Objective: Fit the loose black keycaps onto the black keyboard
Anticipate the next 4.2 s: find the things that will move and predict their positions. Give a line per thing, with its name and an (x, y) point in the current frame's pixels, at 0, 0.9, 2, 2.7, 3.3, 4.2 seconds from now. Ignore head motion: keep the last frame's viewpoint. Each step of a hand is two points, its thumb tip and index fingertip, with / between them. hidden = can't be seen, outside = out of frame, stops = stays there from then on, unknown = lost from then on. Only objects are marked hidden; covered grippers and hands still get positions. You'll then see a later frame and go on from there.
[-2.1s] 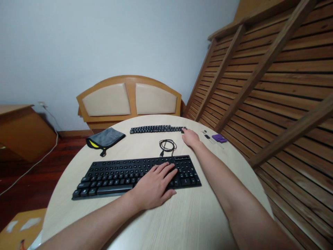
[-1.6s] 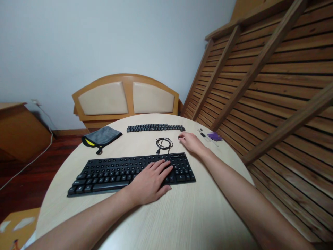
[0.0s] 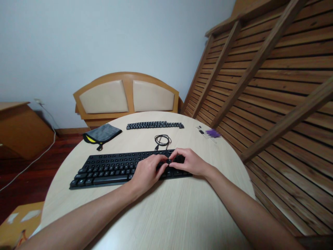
small black keycap: (169, 161) (178, 158) (176, 160) (177, 160) (177, 162) hidden
left hand: (165, 165)/(166, 161) (172, 183)/(176, 168) stops
right hand: (171, 164)/(170, 161) (179, 161)/(178, 158) (179, 163)/(176, 162) (179, 162)/(178, 162) (179, 162)/(180, 166) (185, 135)/(183, 130)

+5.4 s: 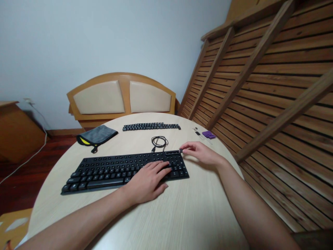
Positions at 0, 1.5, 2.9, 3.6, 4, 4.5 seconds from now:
small black keycap: (181, 151) (178, 163) (179, 164) (179, 165) hidden hidden
left hand: (167, 185)/(173, 170) (166, 182)/(173, 170) (175, 181)/(179, 163) (176, 180)/(179, 164) (176, 181)/(176, 163) unknown
right hand: (182, 152)/(179, 151) (179, 165)/(178, 163) (178, 161)/(173, 151) (178, 162)/(173, 151) (182, 143)/(182, 138) (177, 133)/(178, 130)

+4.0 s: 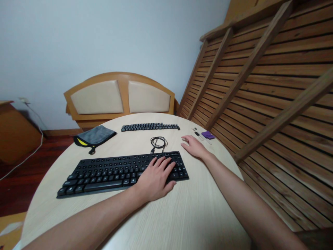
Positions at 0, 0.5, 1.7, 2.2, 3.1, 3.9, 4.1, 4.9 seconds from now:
long black keycap: (178, 128) (178, 127) (185, 151) (183, 153) (183, 161) (182, 163) stops
right hand: (181, 144)/(181, 138) (176, 134)/(177, 130) (183, 156)/(182, 147) (184, 157)/(181, 152) (185, 166)/(180, 162) (185, 166)/(182, 163) (186, 162)/(183, 164) (180, 147)/(180, 147)

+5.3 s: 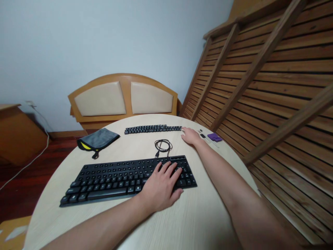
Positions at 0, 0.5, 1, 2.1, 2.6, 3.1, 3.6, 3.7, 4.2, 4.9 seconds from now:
small black keycap: (181, 129) (183, 132) (184, 157) (184, 165) stops
right hand: (182, 135)/(182, 128) (183, 135)/(182, 133) (184, 157)/(182, 156) (184, 166)/(183, 166) stops

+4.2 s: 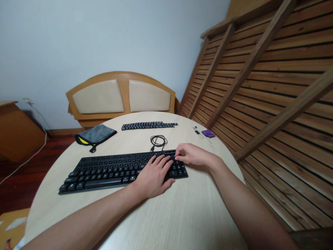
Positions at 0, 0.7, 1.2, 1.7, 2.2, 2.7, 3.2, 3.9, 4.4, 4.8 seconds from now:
small black keycap: hidden hidden hidden hidden hidden (174, 126) (175, 126) (172, 154) (171, 157) (171, 158)
right hand: (176, 158)/(176, 158) (176, 159)/(176, 159) (176, 158)/(176, 159) (176, 159)/(176, 160) (177, 158)/(177, 158) (177, 134)/(177, 127) (175, 128)/(174, 127) (173, 156)/(169, 155) (173, 158)/(171, 159) (172, 160)/(171, 158)

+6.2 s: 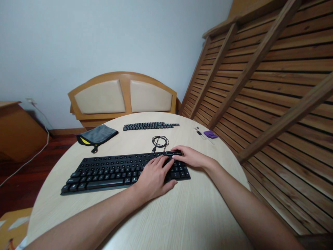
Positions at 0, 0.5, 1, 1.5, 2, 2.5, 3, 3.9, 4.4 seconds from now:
small black keycap: hidden hidden (172, 127) (172, 127) (174, 129) (172, 146) (167, 158) (169, 148) (171, 156)
left hand: (176, 181)/(175, 161) (175, 181)/(175, 161) (176, 181)/(172, 162) (177, 181)/(173, 163) (177, 181)/(172, 162) (169, 164)/(168, 154) (166, 160)/(168, 155) (170, 149)/(170, 148) (170, 158)/(173, 156)
right hand: (173, 157)/(169, 153) (172, 158)/(169, 153) (175, 147)/(173, 145) (173, 133)/(174, 125) (174, 132)/(174, 129) (173, 148)/(171, 146) (168, 160)/(167, 158) (177, 167)/(172, 152) (177, 167)/(172, 152)

